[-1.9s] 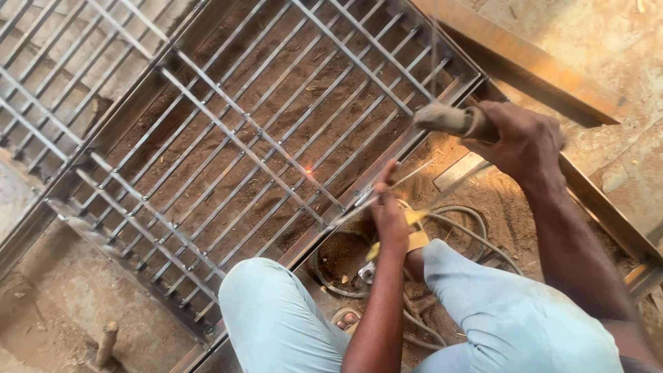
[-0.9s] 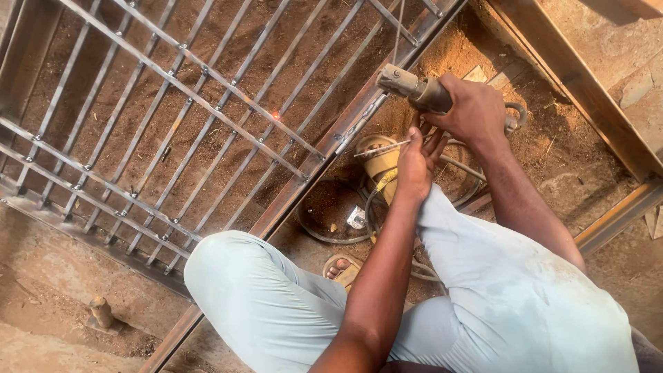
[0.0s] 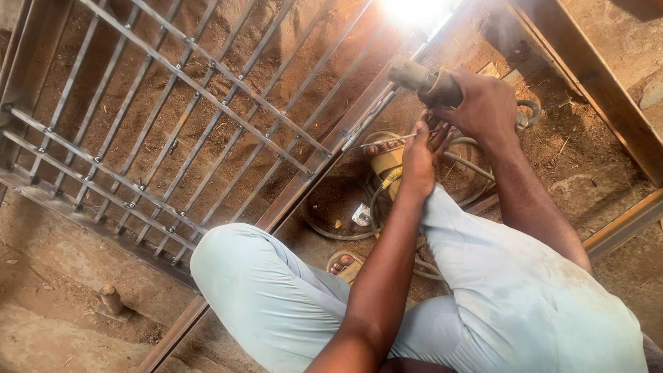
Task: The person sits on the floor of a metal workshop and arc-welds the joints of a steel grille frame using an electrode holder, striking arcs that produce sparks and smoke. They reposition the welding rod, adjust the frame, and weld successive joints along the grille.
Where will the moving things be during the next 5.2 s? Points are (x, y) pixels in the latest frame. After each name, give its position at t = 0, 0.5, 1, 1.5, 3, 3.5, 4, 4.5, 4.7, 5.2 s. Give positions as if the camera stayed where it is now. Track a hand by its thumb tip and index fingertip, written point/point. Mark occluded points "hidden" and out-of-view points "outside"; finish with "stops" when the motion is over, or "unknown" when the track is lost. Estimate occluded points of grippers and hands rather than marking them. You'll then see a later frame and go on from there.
welding electrode holder: (429, 83) (429, 83) (429, 82) (429, 79) (431, 77) (420, 89) (415, 97) stops
thin welding rod: (396, 139) (395, 139) (395, 138) (395, 136) (394, 132) (391, 150) (387, 149) stops
left hand: (421, 117)/(431, 105) (419, 116)/(430, 103) (419, 115)/(428, 102) (419, 111)/(429, 97) (419, 106)/(429, 91) (412, 120)/(422, 103) (409, 123)/(417, 108) stops
right hand: (426, 107)/(449, 87) (428, 107)/(446, 85) (424, 106)/(438, 92) (427, 104)/(445, 75) (429, 98)/(448, 71) (429, 114)/(442, 91) (421, 120)/(433, 96) stops

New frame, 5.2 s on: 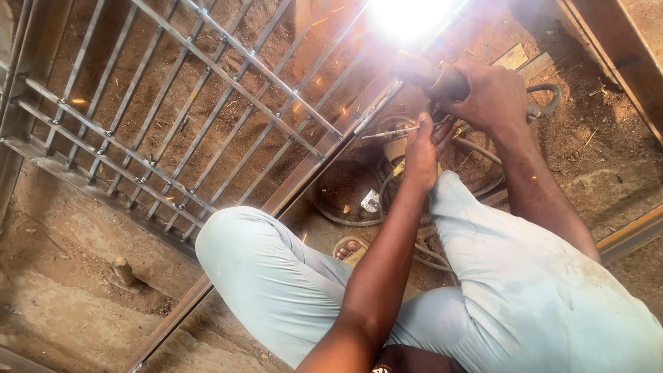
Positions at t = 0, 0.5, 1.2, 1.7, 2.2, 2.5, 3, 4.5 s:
welding electrode holder: (434, 78) (435, 77) (435, 73) (434, 71) (483, 43) (496, 41) (478, 44) (477, 37)
thin welding rod: (397, 132) (398, 131) (397, 128) (397, 128) (433, 130) (456, 89) (445, 92) (437, 94)
left hand: (422, 105)/(438, 96) (424, 105)/(441, 98) (424, 103)/(440, 94) (421, 108)/(433, 95) (449, 105)/(439, 76) (472, 56)/(454, 18) (464, 56)/(449, 19) (459, 55)/(444, 20)
right hand: (437, 104)/(451, 80) (435, 101)/(452, 74) (437, 101)/(456, 72) (434, 99)/(453, 75) (464, 89)/(474, 30) (466, 45)/outside (464, 29)/(469, 18) (459, 27)/(465, 14)

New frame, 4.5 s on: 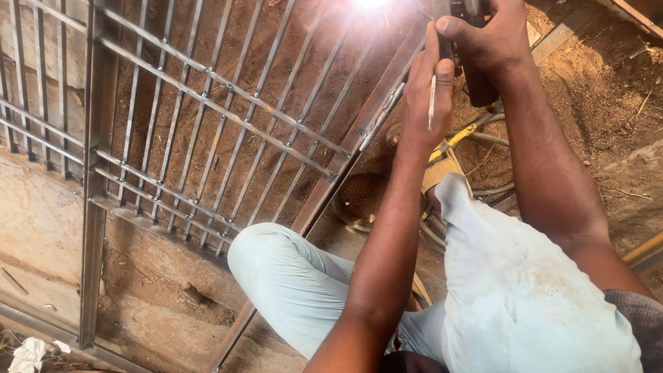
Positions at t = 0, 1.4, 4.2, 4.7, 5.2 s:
thin welding rod: (432, 100) (428, 98) (441, 79) (441, 78) (430, 81)
left hand: (444, 61)/(428, 25) (443, 63)/(428, 28) (457, 38)/(441, 1) (458, 35)/outside (446, 44)/(428, 4)

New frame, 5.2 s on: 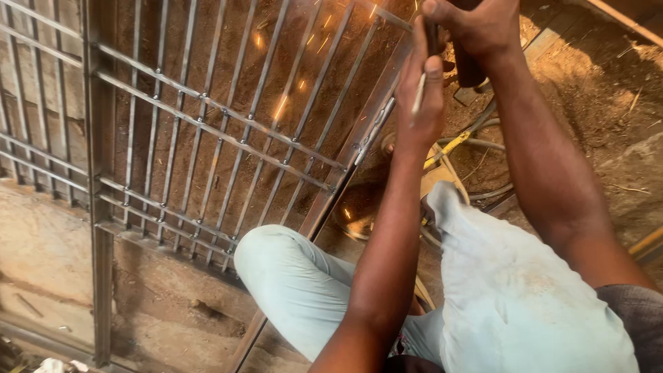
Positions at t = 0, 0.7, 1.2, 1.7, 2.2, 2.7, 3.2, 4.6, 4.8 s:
welding electrode holder: hidden (392, 21) (390, 15) (388, 9) (385, 2) outside outside (361, 28) (367, 26)
thin welding rod: (418, 95) (372, 124) (359, 80) (362, 62) (360, 64) (359, 61) (358, 60) (355, 85) (352, 83)
left hand: (431, 61)/(412, 21) (400, 111)/(405, 87) (388, 69)/(390, 55) (392, 43)/(431, 38) (388, 43)/(427, 41) (387, 42)/(419, 31) (384, 44)/(427, 38) (383, 63)/(420, 53) (381, 62)/(419, 55)

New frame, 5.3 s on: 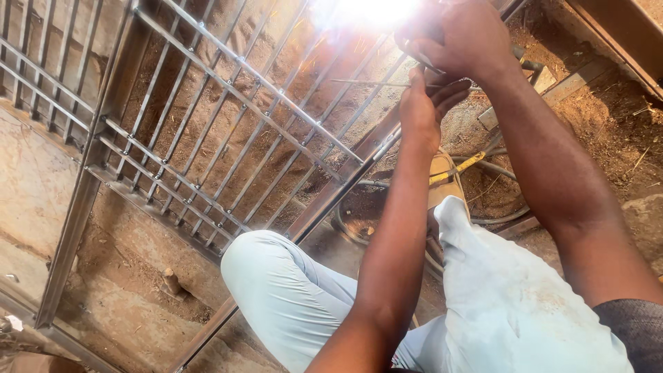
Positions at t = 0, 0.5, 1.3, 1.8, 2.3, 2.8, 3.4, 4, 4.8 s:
welding electrode holder: (423, 28) (425, 29) (423, 28) (427, 28) (437, 28) (466, 31) outside (418, 12) (414, 10)
thin welding rod: (381, 84) (381, 82) (380, 80) (381, 79) (393, 63) (410, 42) (376, 71) (364, 59) (350, 71)
left hand: (415, 66)/(447, 71) (410, 65)/(442, 68) (410, 65)/(437, 65) (405, 66)/(434, 67) (408, 65)/(437, 66) (439, 37)/(436, 61) (406, 53)/(403, 31) (388, 31)/(388, 24) (383, 49)/(386, 38)
right hand: (405, 40)/(422, 31) (407, 39)/(418, 28) (401, 39)/(418, 30) (409, 39)/(419, 20) (414, 28)/(421, 8) outside (412, 29)/outside (395, 44)/outside (392, 45)/outside

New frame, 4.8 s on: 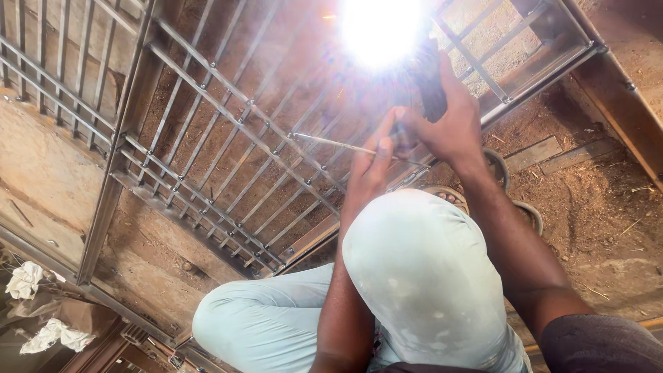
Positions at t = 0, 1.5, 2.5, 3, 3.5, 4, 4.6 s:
welding electrode holder: (426, 78) (422, 84) (452, 46) (454, 47) (454, 44) (451, 44) (445, 31)
thin welding rod: (354, 148) (348, 139) (385, 121) (382, 117) (386, 118) (387, 113) (385, 113)
left hand: (386, 138)/(393, 112) (384, 132)/(395, 106) (418, 120)/(422, 85) (413, 117)/(417, 82) (417, 117)/(421, 81) (416, 115)/(418, 80) (413, 112)/(418, 81)
right hand: (399, 113)/(441, 50) (398, 107)/(429, 50) (429, 77)/(478, 17) (424, 76)/(465, 12) (428, 76)/(461, 9) (428, 73)/(462, 9) (421, 82)/(468, 11)

